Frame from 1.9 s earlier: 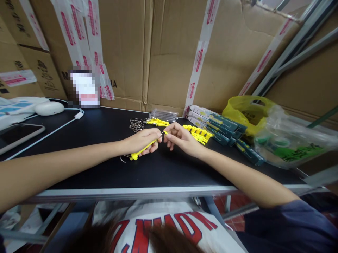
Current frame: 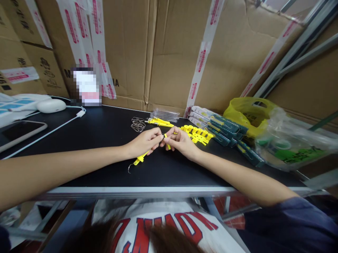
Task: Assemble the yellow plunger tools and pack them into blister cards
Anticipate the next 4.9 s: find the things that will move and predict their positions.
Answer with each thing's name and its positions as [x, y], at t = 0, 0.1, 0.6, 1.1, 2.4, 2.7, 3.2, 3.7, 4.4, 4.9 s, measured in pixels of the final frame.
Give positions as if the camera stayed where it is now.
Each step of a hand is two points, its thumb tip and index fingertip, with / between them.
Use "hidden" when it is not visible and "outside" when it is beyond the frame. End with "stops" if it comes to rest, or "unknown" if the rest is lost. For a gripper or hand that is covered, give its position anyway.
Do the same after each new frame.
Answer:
short yellow connector piece: [167, 141] [168, 142] [167, 141] [168, 139] [173, 134] [167, 142] [166, 139] [166, 131] [166, 128] [165, 128]
left hand: [164, 136]/[160, 141] [165, 137]/[159, 142] [165, 136]/[160, 142] [165, 138]/[160, 143] [165, 135]/[167, 141] [164, 136]/[163, 140] [165, 135]/[159, 140] [163, 132]/[159, 137] [163, 134]/[162, 137] [164, 133]/[162, 136]
right hand: [164, 139]/[168, 136] [163, 141]/[168, 138] [163, 142]/[168, 138] [165, 141]/[169, 139] [176, 136]/[170, 134] [176, 131]/[173, 130] [174, 129]/[173, 129] [171, 122]/[167, 118] [171, 122]/[166, 117] [172, 116]/[168, 113]

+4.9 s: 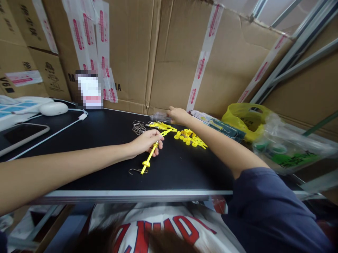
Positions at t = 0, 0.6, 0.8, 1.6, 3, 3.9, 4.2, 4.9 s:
yellow plunger rod with hooks: [151, 155] [151, 154] [150, 155] [149, 156] [146, 154] [149, 151] [154, 148] [158, 146]
short yellow connector piece: [166, 132] [166, 131] [166, 131] [167, 133] [165, 134] [169, 133] [173, 129] [177, 125]
clear plastic tube: [165, 115] [183, 114] [184, 114] [183, 121] stops
left hand: [165, 137]/[162, 140] [163, 137]/[161, 139] [163, 138]/[162, 140] [165, 136]/[164, 141] [166, 139]/[167, 128] [168, 136]/[167, 134] [167, 136]/[165, 138] [167, 140]/[163, 140]
right hand: [172, 120]/[168, 117] [176, 121]/[182, 120] [176, 121]/[182, 119] [171, 131]/[168, 127] [169, 134]/[169, 127] [172, 131]/[172, 126] [174, 129]/[174, 123] [175, 129]/[174, 124]

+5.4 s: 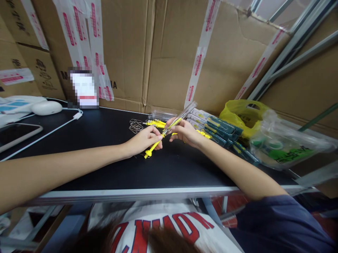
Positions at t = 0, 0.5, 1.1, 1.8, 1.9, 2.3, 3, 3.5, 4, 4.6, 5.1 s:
yellow plunger rod with hooks: [156, 143] [158, 142] [162, 135] [171, 125] [171, 125] [170, 124] [171, 127] stops
short yellow connector piece: [176, 122] [176, 122] [184, 114] [193, 107] [192, 107] [192, 108] [191, 108] [188, 105] [189, 105] [191, 105] [190, 108]
clear plastic tube: [179, 118] [177, 119] [185, 112] [194, 106] [193, 106] [194, 105] [194, 105] [181, 115] [178, 118] [178, 119] [177, 121]
left hand: [166, 137]/[159, 136] [166, 139]/[157, 135] [164, 131]/[159, 134] [160, 129]/[159, 135] [158, 128]/[158, 134] [159, 134]/[162, 138] [164, 138]/[164, 142] [165, 143]/[161, 148] [162, 142]/[159, 147] stops
right hand: [170, 129]/[168, 124] [167, 133]/[166, 128] [172, 126]/[173, 120] [181, 114]/[183, 111] [182, 114]/[184, 111] [182, 114]/[183, 111] [181, 116]/[182, 112] [170, 129]/[170, 124] [167, 132]/[169, 127] [166, 134]/[169, 127] [165, 134]/[167, 130]

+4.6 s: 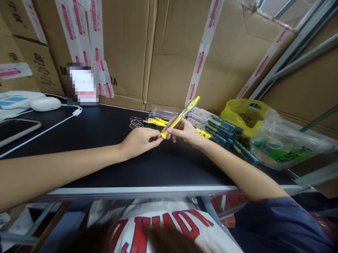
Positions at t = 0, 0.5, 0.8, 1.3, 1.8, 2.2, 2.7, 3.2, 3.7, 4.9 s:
yellow plunger rod with hooks: [172, 126] [172, 127] [171, 128] [171, 127] [170, 127] [164, 123] [161, 127] [158, 124] stops
short yellow connector piece: [193, 103] [192, 106] [190, 110] [190, 111] [193, 113] [189, 109] [193, 127] [186, 123] [182, 121] [183, 124]
clear plastic tube: [180, 117] [178, 120] [177, 122] [176, 122] [177, 123] [172, 118] [171, 127] [167, 124] [164, 121] [167, 124]
left hand: [161, 140]/[158, 143] [162, 140]/[158, 144] [163, 139]/[157, 142] [164, 139]/[164, 130] [165, 135]/[163, 135] [159, 126]/[157, 129] [155, 124]/[155, 129] [151, 120]/[151, 126] [147, 119]/[149, 123] [150, 120]/[150, 125]
right hand: [167, 132]/[170, 126] [166, 133]/[168, 128] [166, 133]/[167, 129] [165, 134]/[165, 130] [164, 134]/[163, 131] [180, 128]/[177, 126] [191, 138]/[190, 136] [190, 137]/[190, 136] [195, 120]/[196, 119] [189, 126]/[192, 124]

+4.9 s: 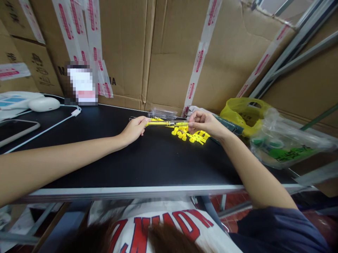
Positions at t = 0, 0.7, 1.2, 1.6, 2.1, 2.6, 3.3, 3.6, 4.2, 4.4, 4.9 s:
yellow end cap: hidden hidden hidden hidden hidden [195, 128] [196, 113] [193, 115] [192, 114] [193, 115] [191, 118]
left hand: [150, 119]/[150, 125] [151, 120]/[151, 126] [156, 127]/[155, 129] stops
right hand: [188, 125]/[191, 123] [188, 123]/[189, 120] [190, 120]/[191, 117] [190, 121]/[192, 119] [196, 110]/[196, 113] [194, 131]/[193, 129] [196, 113]/[200, 113] [194, 115]/[198, 115] [193, 117]/[196, 116] [193, 117]/[196, 116] [194, 117]/[193, 115]

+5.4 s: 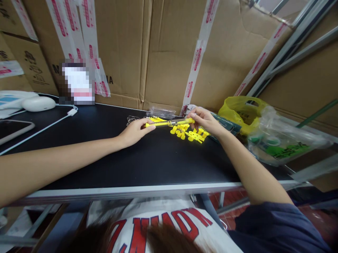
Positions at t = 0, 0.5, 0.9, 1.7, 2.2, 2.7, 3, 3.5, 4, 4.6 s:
right hand: [190, 114]/[190, 119] [190, 114]/[190, 116] [189, 119]/[191, 115] [188, 122]/[188, 117] [188, 122]/[188, 116] [188, 123]/[188, 115] [188, 124]/[188, 117] [183, 128]/[185, 121] [184, 127]/[184, 119] [185, 139]/[184, 136]

